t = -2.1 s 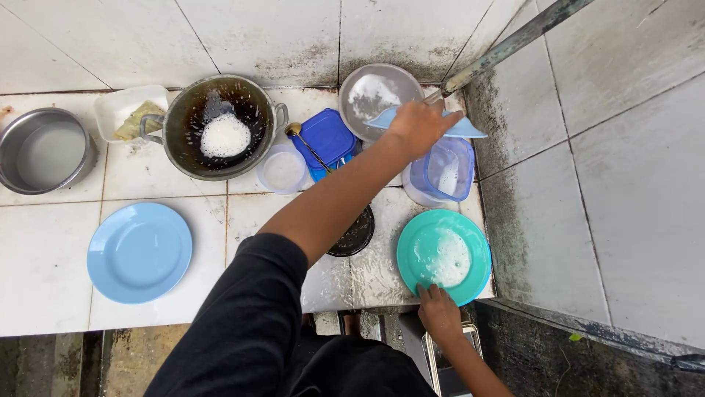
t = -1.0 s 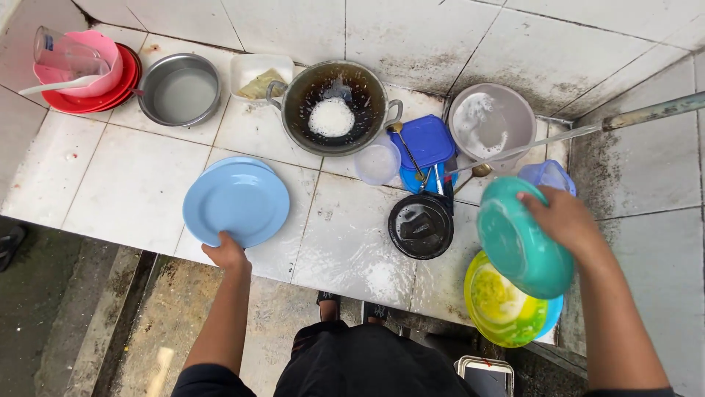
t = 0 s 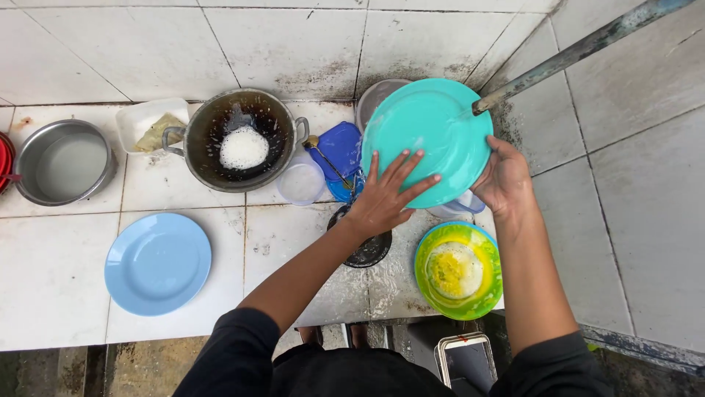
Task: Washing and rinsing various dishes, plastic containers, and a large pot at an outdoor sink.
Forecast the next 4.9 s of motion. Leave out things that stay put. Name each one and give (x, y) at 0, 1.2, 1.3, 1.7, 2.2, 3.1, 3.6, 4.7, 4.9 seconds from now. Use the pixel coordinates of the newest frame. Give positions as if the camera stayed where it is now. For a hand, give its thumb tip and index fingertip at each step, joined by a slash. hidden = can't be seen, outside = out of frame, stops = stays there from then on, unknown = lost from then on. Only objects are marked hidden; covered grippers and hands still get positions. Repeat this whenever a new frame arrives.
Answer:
teal plate: (427, 142) (419, 165) (409, 151) (421, 127) (435, 153) (173, 263) (153, 270) stops
translucent yellow plate: (458, 271) (458, 271) (458, 271) (459, 274) (471, 277) (404, 153) (398, 155) (398, 172) (391, 156)
left hand: (412, 205)/(440, 177) (363, 150)/(368, 161) (351, 141)/(357, 151) (398, 135)/(394, 94) (430, 168)/(472, 153) (157, 302)/(147, 309) (286, 206)/(289, 198) (348, 170)/(357, 177) (341, 161)/(356, 166)
right hand: (490, 136)/(471, 136) (383, 149)/(391, 113) (364, 180)/(355, 152) (413, 318)/(435, 288) (462, 299)/(459, 285) (447, 133)/(444, 133) (404, 200)/(382, 183) (378, 159)/(393, 123) (366, 213)/(355, 189)

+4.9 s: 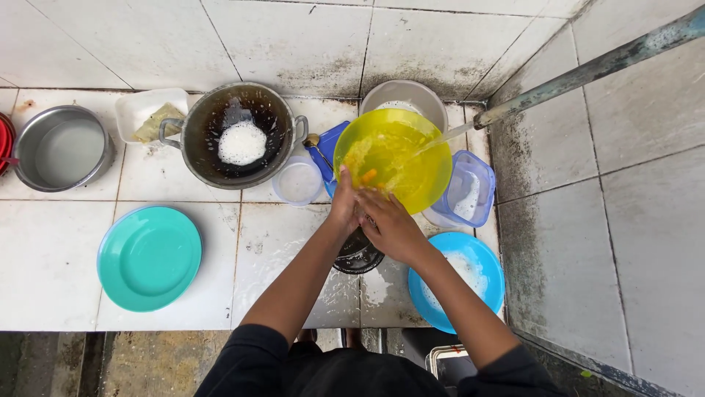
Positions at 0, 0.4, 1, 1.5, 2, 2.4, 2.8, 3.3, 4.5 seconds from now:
translucent yellow plate: (392, 161) (411, 124) (428, 143) (337, 182) (164, 243) (160, 250) (143, 254) stops
blue plate with panda picture: (456, 282) (456, 282) (457, 284) (461, 282) (412, 201) (410, 154) (436, 160) (403, 153) (391, 155)
left hand: (341, 162)/(357, 166) (414, 151)/(374, 124) (422, 170)/(459, 167) (303, 211)/(323, 182) (129, 283)/(135, 279) (137, 286)/(119, 296) (194, 233)/(177, 217) (376, 180)/(375, 132) (338, 147)/(331, 151)
right hand: (362, 219)/(353, 193) (421, 321)/(434, 291) (431, 326)/(429, 307) (446, 316)/(443, 303) (442, 165)/(439, 160) (467, 129)/(457, 134) (513, 156)/(502, 150) (453, 102)/(437, 105) (393, 185)/(401, 161)

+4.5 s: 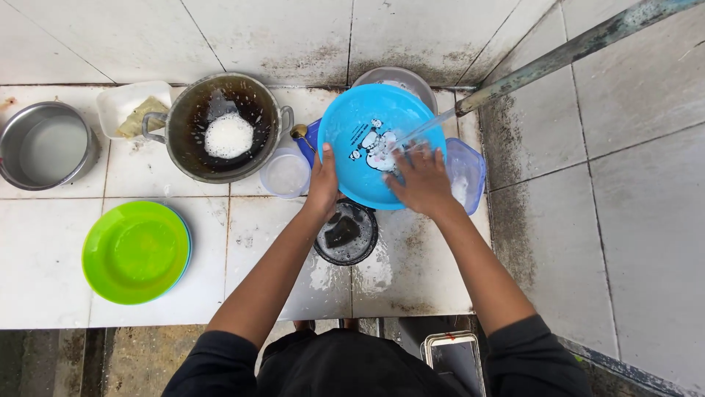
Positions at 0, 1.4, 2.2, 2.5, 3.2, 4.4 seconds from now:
blue plate with panda picture: (381, 146) (204, 185) (154, 249) (150, 248) (128, 256) (128, 256)
square translucent blue container: (464, 176) (445, 236) (408, 262) stops
round translucent plastic tub: (431, 199) (431, 199) (431, 199) (437, 190) (380, 168) (409, 157)
left hand: (327, 140)/(322, 143) (170, 213)/(161, 209) (148, 292)/(114, 303) (131, 291)/(97, 302) (284, 192)/(281, 177) (399, 152)/(368, 142)
right hand: (385, 176)/(394, 152) (438, 273)/(433, 259) (427, 234)/(448, 206) (443, 205)/(439, 203) (395, 202)/(390, 200) (398, 156)/(385, 140)

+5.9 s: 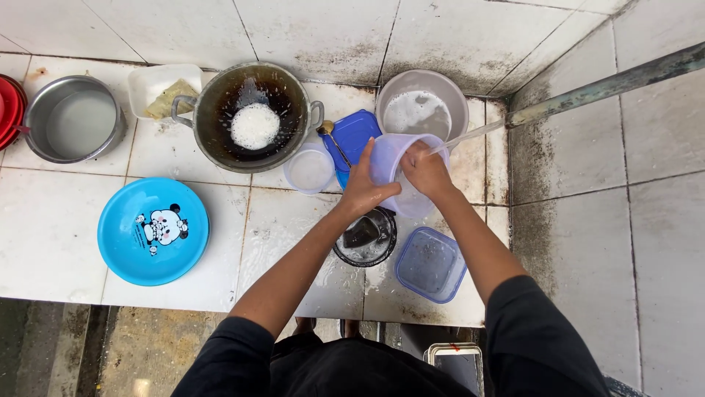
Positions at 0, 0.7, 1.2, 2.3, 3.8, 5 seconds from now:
round translucent plastic tub: (409, 173) (438, 161) (433, 166) (137, 228) (145, 227) (145, 227)
bunch of spoons and a knife: (338, 149) (338, 149) (338, 149) (366, 154) (363, 184) (360, 184)
left hand: (400, 187)/(371, 140) (369, 144)/(362, 151) (373, 166)/(385, 180) (182, 252)/(134, 230) (363, 181)/(376, 185) (372, 175)/(370, 187)
right hand: (401, 155)/(404, 161) (425, 208)/(426, 208) (452, 198)/(452, 198) (385, 166)/(392, 168) (427, 157)/(431, 146) (402, 163)/(404, 161)

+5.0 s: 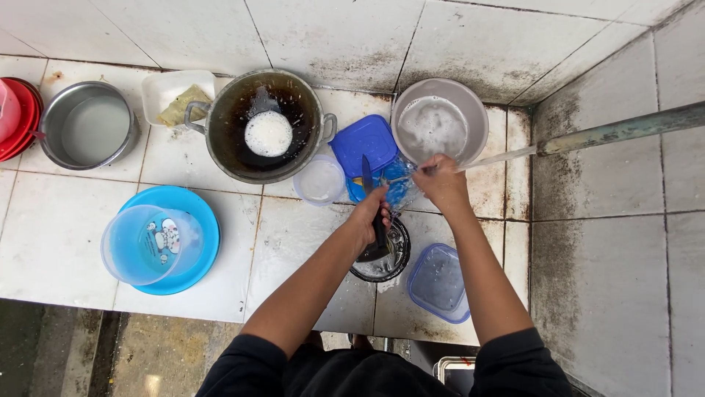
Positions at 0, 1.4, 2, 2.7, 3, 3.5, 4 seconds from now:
bunch of spoons and a knife: (373, 198) (401, 162) (374, 180) (363, 188) (400, 184) (460, 145) (429, 175)
left hand: (386, 187)/(383, 199) (409, 147)/(421, 153) (382, 176)/(386, 190) (371, 184)/(373, 196) (409, 176)/(403, 189) (470, 145)/(473, 145) (443, 180)/(433, 188)
right hand: (417, 175)/(419, 173) (415, 158)/(418, 157) (419, 183)/(416, 175) (437, 204)/(441, 206) (431, 152)/(431, 148) (461, 157)/(453, 156) (418, 185)/(425, 175)

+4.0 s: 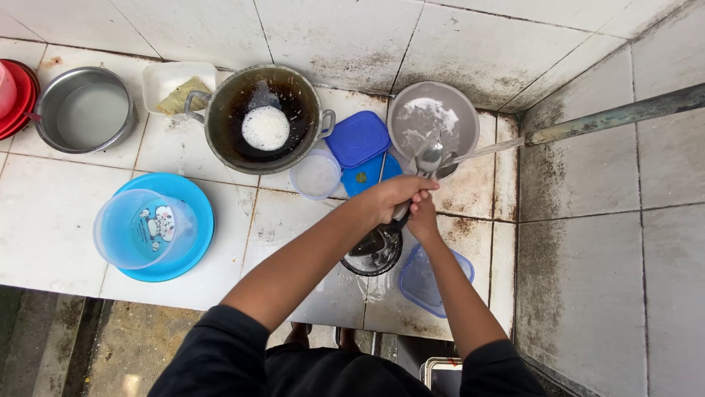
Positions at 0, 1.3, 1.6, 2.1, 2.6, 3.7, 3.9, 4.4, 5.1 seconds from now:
bunch of spoons and a knife: (421, 176) (155, 244) (148, 248) (140, 229) stops
long metal spatula: hidden (417, 160) (425, 158) (448, 196) (435, 172) (299, 137) (91, 152) (86, 255) (181, 193)
silver spoon: hidden (363, 132) (363, 132) (363, 132) (363, 132) (363, 132) (363, 132) (373, 124) (404, 165)
left hand: (435, 184)/(425, 192) (163, 235)/(179, 227) (153, 251)/(184, 244) (169, 263)/(190, 243) (462, 139)/(456, 154) (286, 87)/(306, 99) (54, 131)/(92, 130) (127, 269)/(119, 262) (187, 192)/(191, 185)
right hand: (411, 189)/(417, 179) (453, 132)/(455, 134) (469, 113)/(474, 127) (516, 166)/(521, 194) (490, 242)/(471, 241) (379, 180)/(375, 181) (355, 161)/(351, 146) (363, 138)/(386, 130) (422, 175)/(414, 168)

